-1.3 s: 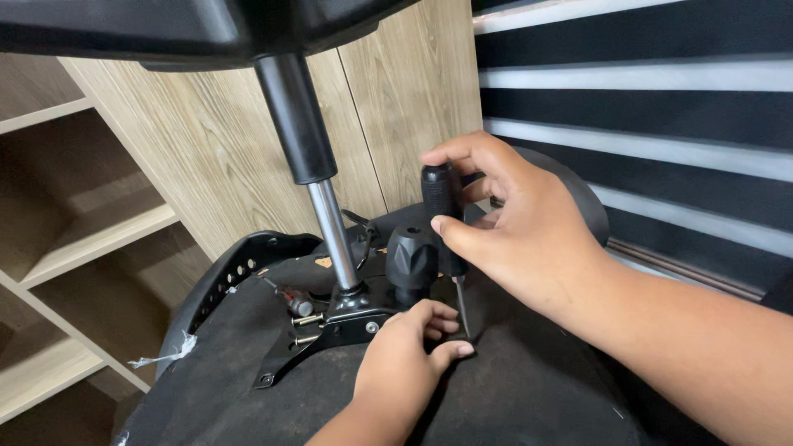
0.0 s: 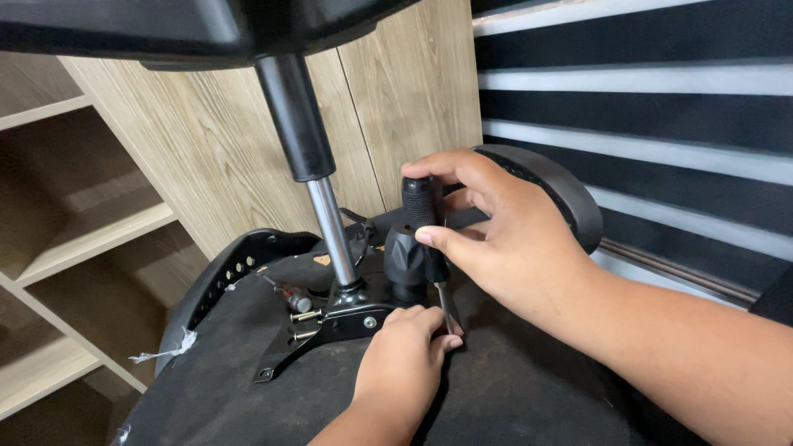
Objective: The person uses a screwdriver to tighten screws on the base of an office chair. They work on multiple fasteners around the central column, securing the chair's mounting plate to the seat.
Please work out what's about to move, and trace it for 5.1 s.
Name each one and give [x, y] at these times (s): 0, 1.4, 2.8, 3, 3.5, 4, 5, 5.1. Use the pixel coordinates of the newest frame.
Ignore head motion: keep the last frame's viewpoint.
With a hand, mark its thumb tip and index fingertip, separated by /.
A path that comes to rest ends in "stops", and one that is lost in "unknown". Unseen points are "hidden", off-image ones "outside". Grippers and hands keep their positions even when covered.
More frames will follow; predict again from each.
black-handled screwdriver: [431, 254] [420, 256] [474, 221] [474, 222] [467, 213] [475, 224] [456, 237] [454, 238]
left hand: [461, 342]/[452, 334] [460, 363]/[449, 347] [407, 329]/[355, 276] [403, 332]/[356, 267] [400, 347]/[333, 296] [439, 319]/[385, 277] [475, 345]/[458, 333] [475, 344]/[458, 331]
right hand: [423, 237]/[413, 172] [407, 240]/[384, 170] [464, 202]/[460, 139] [462, 204]/[457, 139] [457, 193]/[450, 134] [463, 197]/[456, 137] [445, 215]/[434, 154] [444, 215]/[431, 153]

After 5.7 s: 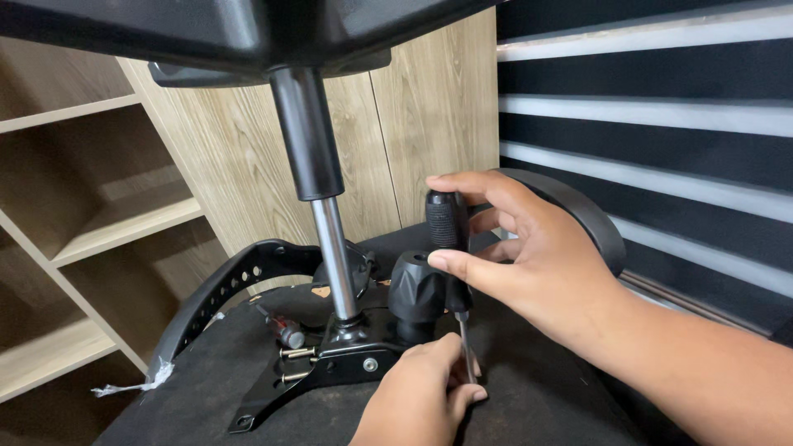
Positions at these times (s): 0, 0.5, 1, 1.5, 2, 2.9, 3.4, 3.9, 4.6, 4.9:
left hand: [481, 398]/[464, 373] [472, 383]/[457, 356] [466, 380]/[456, 355] [474, 386]/[453, 350] [476, 393]/[458, 380] [476, 396]/[458, 383] [474, 392]/[457, 385] [466, 366]/[459, 358] [445, 282]/[457, 263] [452, 298]/[438, 270]
right hand: [436, 265]/[427, 184] [438, 260]/[431, 178] [436, 262]/[429, 177] [441, 258]/[430, 180] [452, 233]/[459, 197] [440, 241]/[430, 180] [426, 249]/[426, 197] [439, 244]/[440, 202] [439, 237]/[430, 198] [424, 260]/[428, 203]

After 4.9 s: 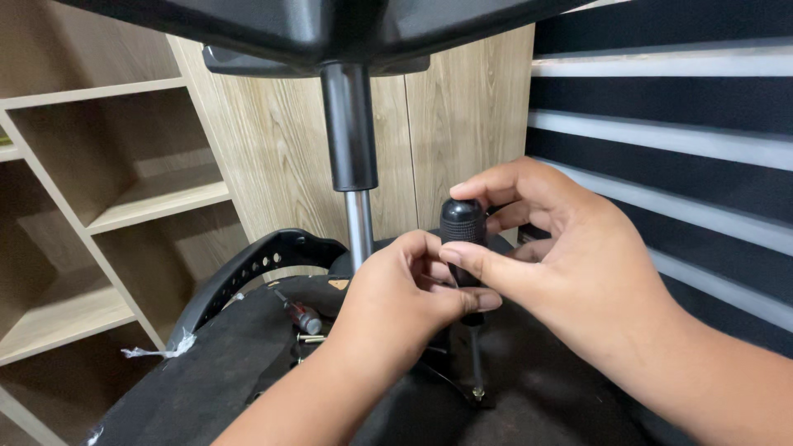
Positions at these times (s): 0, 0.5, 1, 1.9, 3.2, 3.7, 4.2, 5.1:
black-handled screwdriver: [468, 282] [470, 282] [473, 281] [473, 279] [467, 283] [468, 276] [478, 282] [496, 252]
left hand: [476, 298]/[463, 270] [476, 299]/[468, 280] [475, 306]/[481, 283] [484, 299]/[485, 284] [474, 311]/[482, 279] [484, 314]/[484, 288] [465, 401]/[470, 375] [505, 399]/[477, 372]
right hand: [455, 257]/[461, 203] [462, 253]/[460, 202] [463, 247]/[458, 193] [478, 236]/[467, 196] [466, 279]/[454, 210] [456, 273]/[451, 212] [466, 242]/[464, 204] [509, 195]/[494, 155]

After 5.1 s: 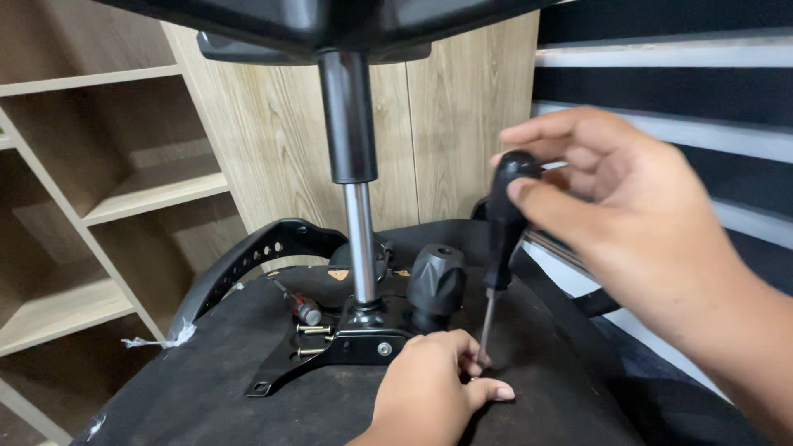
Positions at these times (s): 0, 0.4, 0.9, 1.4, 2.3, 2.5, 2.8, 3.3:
black-handled screwdriver: [502, 248] [587, 269] [581, 303] [593, 313] [597, 324] stops
left hand: [507, 396]/[478, 368] [491, 392]/[471, 373] [484, 393]/[473, 376] [483, 392]/[463, 382] [487, 385]/[474, 370] [483, 378]/[480, 369] [494, 390]/[466, 373] [481, 386]/[470, 371]
right hand: [517, 189]/[502, 148] [660, 205]/[673, 183] [605, 264]/[595, 268] [550, 336]/[546, 325] [548, 334]/[547, 331] [559, 332]/[555, 332] [553, 331]/[549, 328] [559, 333]/[557, 333]

